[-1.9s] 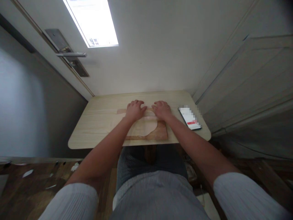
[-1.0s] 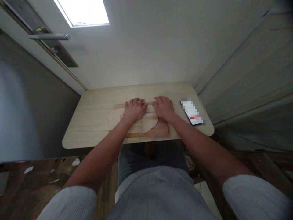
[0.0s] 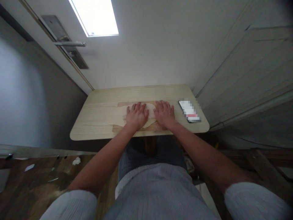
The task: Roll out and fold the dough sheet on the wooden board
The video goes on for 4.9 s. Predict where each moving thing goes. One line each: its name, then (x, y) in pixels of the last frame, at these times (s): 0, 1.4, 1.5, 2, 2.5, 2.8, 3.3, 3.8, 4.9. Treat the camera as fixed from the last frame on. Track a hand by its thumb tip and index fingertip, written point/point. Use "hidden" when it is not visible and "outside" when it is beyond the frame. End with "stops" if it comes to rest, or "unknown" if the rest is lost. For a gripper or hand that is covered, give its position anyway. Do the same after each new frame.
wooden rolling pin: (148, 114) (147, 108) (147, 107) (146, 106) (147, 108) (148, 110) (148, 116) (147, 112) (147, 107)
left hand: (148, 110)/(146, 105) (147, 105)/(146, 99) (147, 103)/(146, 97) (146, 98)/(145, 95) (146, 102)/(145, 98) (147, 106)/(146, 102) (147, 112)/(146, 107) (146, 106)/(145, 102) (144, 95)/(143, 97)
right hand: (156, 109)/(156, 102) (150, 99)/(154, 97) (150, 97)/(154, 96) (150, 94)/(152, 93) (152, 98)/(155, 96) (154, 102)/(156, 98) (153, 107)/(156, 103) (152, 105)/(154, 100) (150, 94)/(154, 94)

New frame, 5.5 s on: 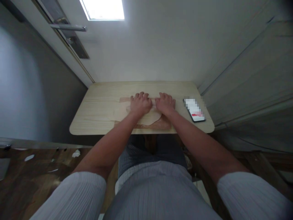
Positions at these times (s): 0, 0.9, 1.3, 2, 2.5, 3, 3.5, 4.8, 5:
wooden rolling pin: (151, 107) (152, 117) (152, 115) (152, 109) (153, 107) (153, 106) (153, 104) (153, 107) (154, 106)
left hand: (150, 99)/(149, 96) (153, 121)/(153, 111) (151, 113)/(149, 105) (151, 104)/(150, 100) (151, 100)/(149, 100) (150, 96)/(147, 97) (150, 91)/(147, 96) (151, 100)/(150, 97) (151, 101)/(150, 99)
right hand: (158, 99)/(160, 94) (160, 115)/(162, 110) (159, 108)/(161, 103) (158, 101)/(161, 97) (159, 96)/(161, 96) (159, 91)/(162, 96) (157, 87)/(162, 93) (159, 97)/(163, 95) (159, 98)/(162, 95)

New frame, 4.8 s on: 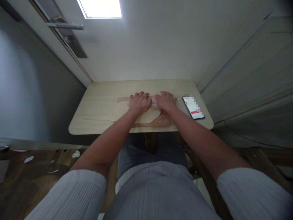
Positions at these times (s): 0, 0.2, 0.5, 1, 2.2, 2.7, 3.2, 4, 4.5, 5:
right hand: (158, 95)/(161, 93) (157, 97)/(161, 94) (158, 98)/(161, 95) (158, 100)/(160, 97) (155, 89)/(160, 89) (156, 89)/(161, 88) (157, 94)/(161, 93) (158, 101)/(161, 97) (157, 101)/(160, 98) (154, 98)/(159, 96)

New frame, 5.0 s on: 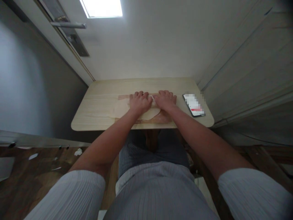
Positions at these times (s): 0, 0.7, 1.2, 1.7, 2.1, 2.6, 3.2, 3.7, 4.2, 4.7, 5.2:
wooden rolling pin: (152, 104) (152, 101) (152, 99) (152, 100) (153, 101) (153, 106) (150, 100) (149, 98) stops
left hand: (150, 97)/(148, 96) (149, 91)/(148, 89) (148, 88)/(146, 86) (148, 90)/(147, 89) (149, 95)/(148, 93) (151, 103)/(148, 98) (145, 95)/(142, 90) (145, 90)/(144, 87) (144, 85)/(142, 85) (144, 85)/(141, 85) (145, 91)/(143, 90)
right hand: (155, 95)/(159, 93) (154, 89)/(160, 89) (156, 86)/(160, 85) (157, 88)/(161, 86) (159, 92)/(162, 91) (160, 98)/(162, 97) (155, 91)/(159, 92) (153, 84)/(159, 86) (153, 81)/(160, 82) (153, 79)/(159, 81) (154, 86)/(160, 87)

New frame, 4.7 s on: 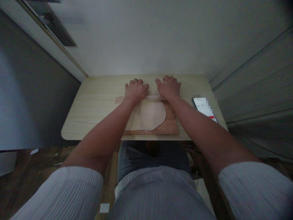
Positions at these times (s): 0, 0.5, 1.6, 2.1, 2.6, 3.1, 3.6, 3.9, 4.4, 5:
wooden rolling pin: (152, 98) (153, 100) (154, 104) (153, 101) (153, 99) (152, 97) (153, 99) (154, 102) stops
left hand: (147, 85)/(143, 85) (148, 93)/(144, 91) (151, 103)/(146, 99) (149, 95)/(145, 92) (148, 90)/(144, 87) (148, 88)/(143, 85) (149, 94)/(145, 90) (149, 98)/(145, 96) (151, 104)/(147, 98) (152, 102)/(147, 100)
right hand: (157, 78)/(165, 80) (158, 87)/(166, 87) (161, 98)/(165, 97) (158, 92)/(164, 91) (157, 88)/(164, 84) (156, 86)/(164, 83) (158, 90)/(164, 88) (159, 94)/(165, 94) (160, 100)/(165, 97) (160, 99)/(165, 97)

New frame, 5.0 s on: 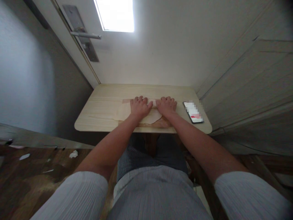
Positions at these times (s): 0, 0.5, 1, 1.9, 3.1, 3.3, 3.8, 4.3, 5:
left hand: (152, 102)/(147, 102) (150, 98)/(147, 98) (149, 96)/(146, 94) (151, 97)/(146, 96) (153, 104)/(146, 99) (153, 102)/(147, 99) (151, 96)/(147, 97) (150, 92)/(147, 91) (150, 94)/(146, 94)
right hand: (158, 101)/(162, 101) (157, 97)/(161, 98) (155, 94)/(160, 93) (156, 97)/(160, 96) (157, 103)/(162, 100) (157, 100)/(162, 98) (155, 95)/(160, 94) (153, 92)/(159, 91) (154, 93)/(159, 92)

